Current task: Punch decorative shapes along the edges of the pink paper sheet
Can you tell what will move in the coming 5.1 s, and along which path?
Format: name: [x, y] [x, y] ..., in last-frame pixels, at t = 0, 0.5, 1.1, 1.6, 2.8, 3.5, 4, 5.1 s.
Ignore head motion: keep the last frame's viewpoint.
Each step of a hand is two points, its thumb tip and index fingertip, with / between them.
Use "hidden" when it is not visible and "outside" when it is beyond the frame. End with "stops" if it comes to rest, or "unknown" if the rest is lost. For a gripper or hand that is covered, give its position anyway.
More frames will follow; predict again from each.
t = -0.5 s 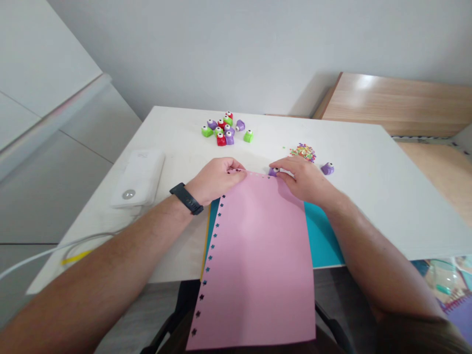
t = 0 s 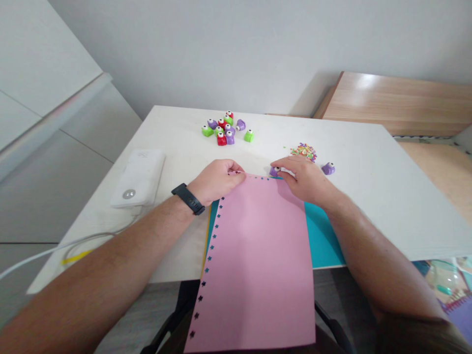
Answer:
pink paper sheet: [258, 247] [256, 240] [254, 240] stops
stack of teal and yellow paper sheets: [270, 223] [265, 211] stops
right hand: [281, 172]/[269, 168] [283, 167]/[272, 163] [278, 171]/[267, 168] [277, 173]/[265, 170] [276, 172]/[266, 169] [276, 172]/[267, 168] [275, 176]/[264, 173] [273, 179]/[266, 173]

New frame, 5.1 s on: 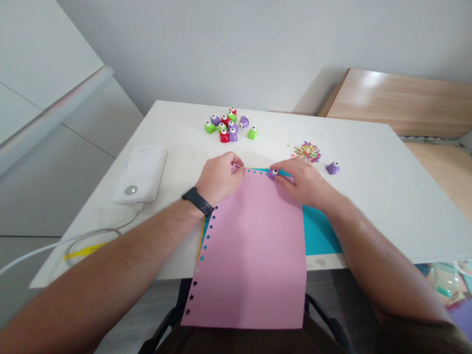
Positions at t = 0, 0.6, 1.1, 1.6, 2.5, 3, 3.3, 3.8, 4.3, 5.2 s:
left hand: [244, 169]/[242, 168] [242, 168]/[242, 165] [251, 176]/[247, 168] [249, 172]/[246, 173] [247, 170]/[245, 171] [248, 173]/[245, 174] [248, 172]/[244, 176] [248, 173]/[244, 174] [248, 172]/[244, 172] [264, 186]/[265, 178]
right hand: [277, 177]/[269, 172] [277, 178]/[268, 172] [274, 178]/[268, 173] [275, 177]/[268, 173] [275, 177]/[267, 173] [276, 178]/[268, 173] [275, 179]/[267, 174] [275, 179]/[267, 174] [275, 180]/[268, 173] [287, 179]/[272, 175]

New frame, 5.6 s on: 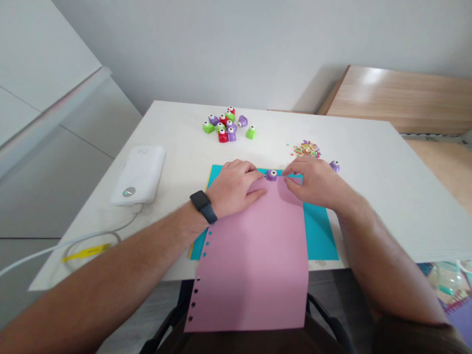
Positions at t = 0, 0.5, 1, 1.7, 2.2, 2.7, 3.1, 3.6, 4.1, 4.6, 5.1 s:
left hand: [265, 192]/[263, 180] [266, 191]/[263, 176] [265, 191]/[266, 174] [266, 190]/[267, 174] [265, 190]/[267, 173] [266, 189]/[272, 167] [268, 190]/[272, 169] [267, 189]/[277, 173] [261, 188]/[278, 175] [263, 188]/[274, 167] [262, 185]/[264, 172]
right hand: [289, 178]/[283, 177] [286, 177]/[280, 167] [286, 177]/[278, 170] [286, 175]/[277, 169] [283, 177]/[268, 178] [282, 180]/[270, 180] [283, 180]/[270, 180] [283, 180]/[272, 181] [282, 179]/[272, 182] [283, 180]/[271, 178] [275, 177]/[269, 172]

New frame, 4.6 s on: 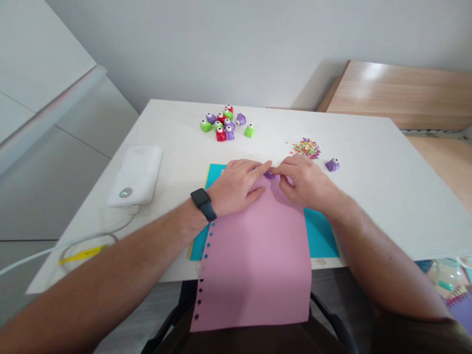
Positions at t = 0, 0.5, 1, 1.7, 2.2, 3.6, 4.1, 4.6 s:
left hand: [262, 187]/[272, 165] [261, 184]/[263, 171] [260, 184]/[261, 174] [259, 184]/[260, 175] [258, 183]/[262, 170] [264, 184]/[277, 173] [262, 189]/[276, 174] [262, 183]/[269, 167]

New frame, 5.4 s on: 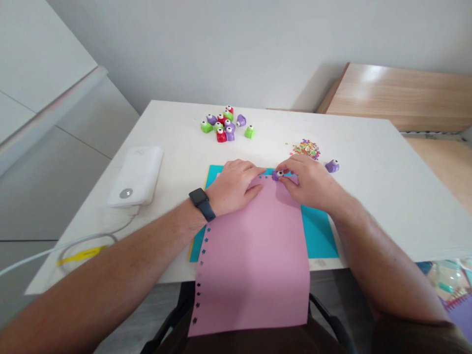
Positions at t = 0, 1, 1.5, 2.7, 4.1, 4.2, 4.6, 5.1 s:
left hand: [261, 185]/[265, 174] [259, 184]/[265, 173] [258, 183]/[275, 173] stops
right hand: [285, 177]/[276, 176] [282, 179]/[274, 178] [283, 179]/[275, 177] [287, 178]/[280, 178] [283, 180]/[278, 184] stops

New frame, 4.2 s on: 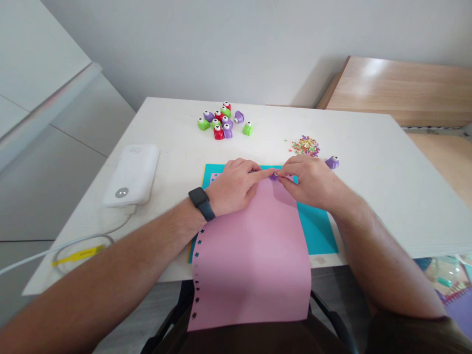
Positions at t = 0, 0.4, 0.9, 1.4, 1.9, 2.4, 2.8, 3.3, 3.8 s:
left hand: [256, 182]/[273, 173] [258, 181]/[273, 174] [261, 184]/[274, 172] [260, 184]/[276, 170] [268, 189]/[277, 172] [265, 190]/[277, 174] stops
right hand: [281, 177]/[277, 182] [281, 177]/[276, 182] [282, 177]/[277, 183] [282, 177]/[278, 183] [281, 177]/[279, 185] [281, 177]/[279, 186] [281, 177]/[279, 185] [280, 177]/[275, 172] [280, 171]/[276, 170]

